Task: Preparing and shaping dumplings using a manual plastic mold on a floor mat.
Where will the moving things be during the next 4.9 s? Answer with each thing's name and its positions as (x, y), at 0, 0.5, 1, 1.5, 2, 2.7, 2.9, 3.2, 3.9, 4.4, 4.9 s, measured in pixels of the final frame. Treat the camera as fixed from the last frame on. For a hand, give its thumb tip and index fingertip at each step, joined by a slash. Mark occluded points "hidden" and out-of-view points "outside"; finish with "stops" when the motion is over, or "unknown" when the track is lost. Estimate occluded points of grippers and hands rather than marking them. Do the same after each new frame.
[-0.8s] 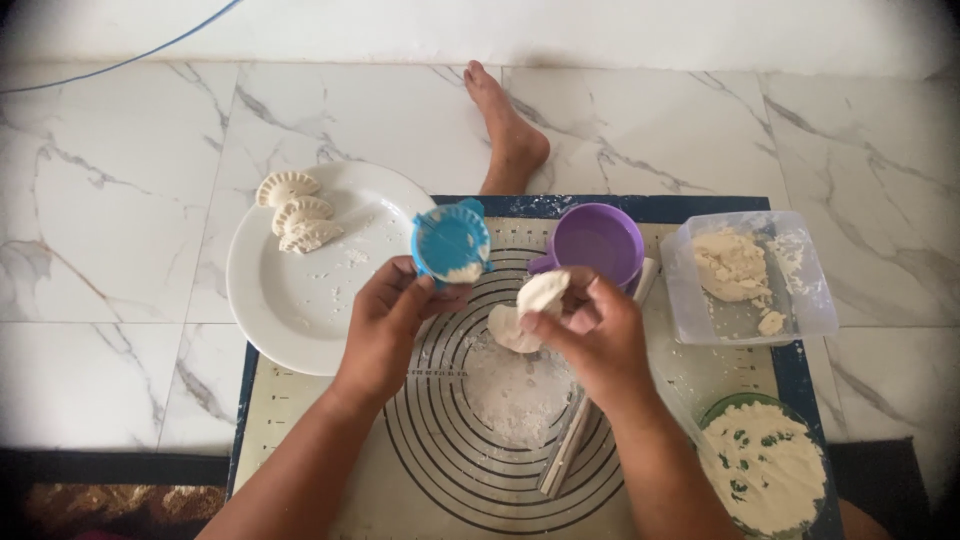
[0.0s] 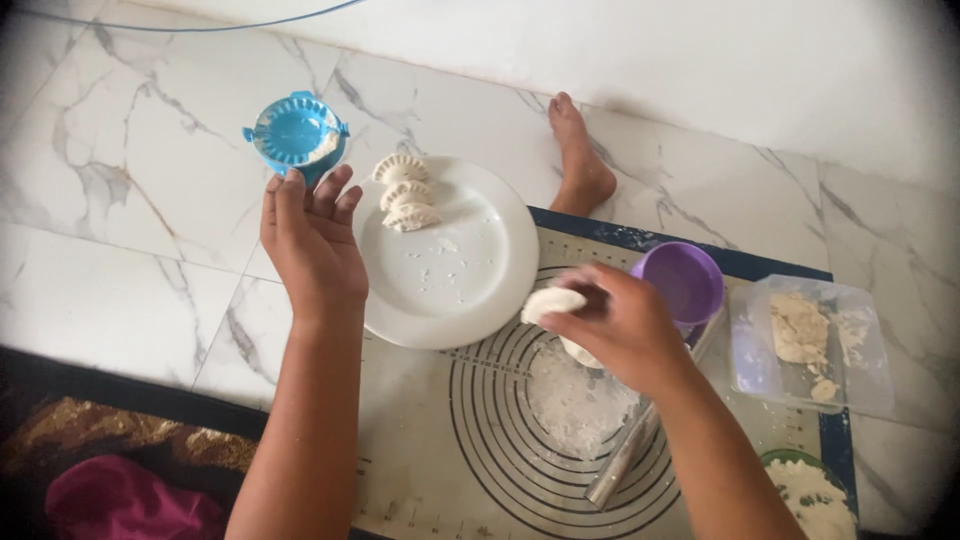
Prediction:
blue plastic dumpling mold: (297, 135) (298, 133) (433, 151) (606, 270) (596, 263) (593, 279) (603, 280) (604, 272) (607, 269) (603, 272) (600, 274)
crimped white dumpling: (552, 303) (427, 230) (445, 223) stops
clear plastic scraper: (713, 389) (713, 389) (713, 389) (709, 388) (706, 386) (624, 280) (628, 282) (624, 284) (614, 299) (589, 308) (578, 311)
left hand: (287, 171)/(293, 162) (290, 171)/(300, 158) (408, 183)/(411, 178) (566, 283)/(584, 278) (560, 276)/(575, 275) (557, 274)/(579, 280) (570, 284)/(589, 285) (581, 292)/(593, 281) (578, 292)/(588, 276) (572, 288)/(579, 273) (574, 292)/(572, 277)
right hand: (541, 326)/(557, 289) (441, 236)/(441, 214) (513, 272)/(524, 246) (671, 334)/(686, 291) (718, 415)/(738, 391) (641, 303)/(643, 270) (639, 303)/(641, 276) (637, 306)/(636, 273) (634, 313)/(621, 285) (628, 330)/(606, 296) (624, 347)/(602, 309)

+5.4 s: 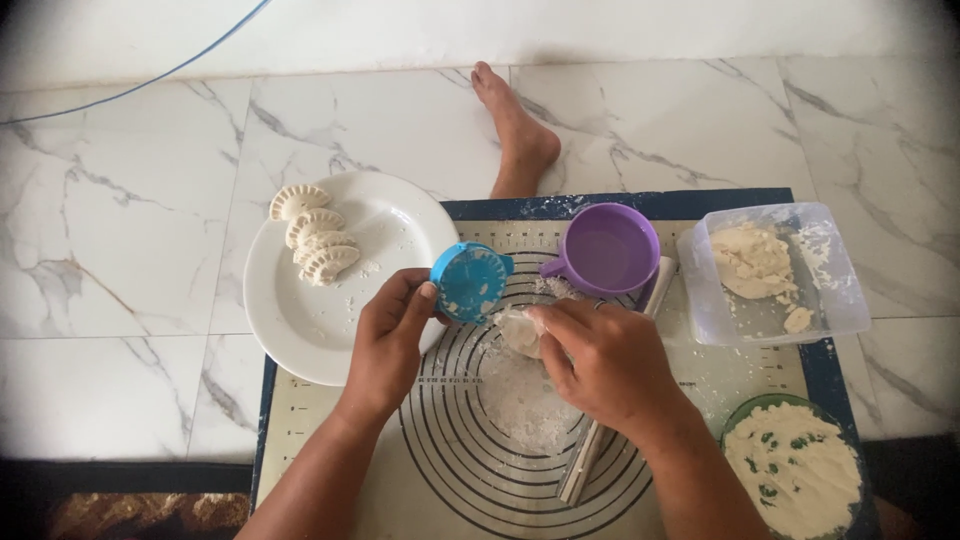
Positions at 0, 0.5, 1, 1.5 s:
clear plastic scraper: (518, 315) (546, 321) (541, 317) (539, 314)
right hand: (546, 323)/(528, 305) (570, 347)/(549, 339) (572, 339)/(553, 310) (548, 331)/(562, 345)

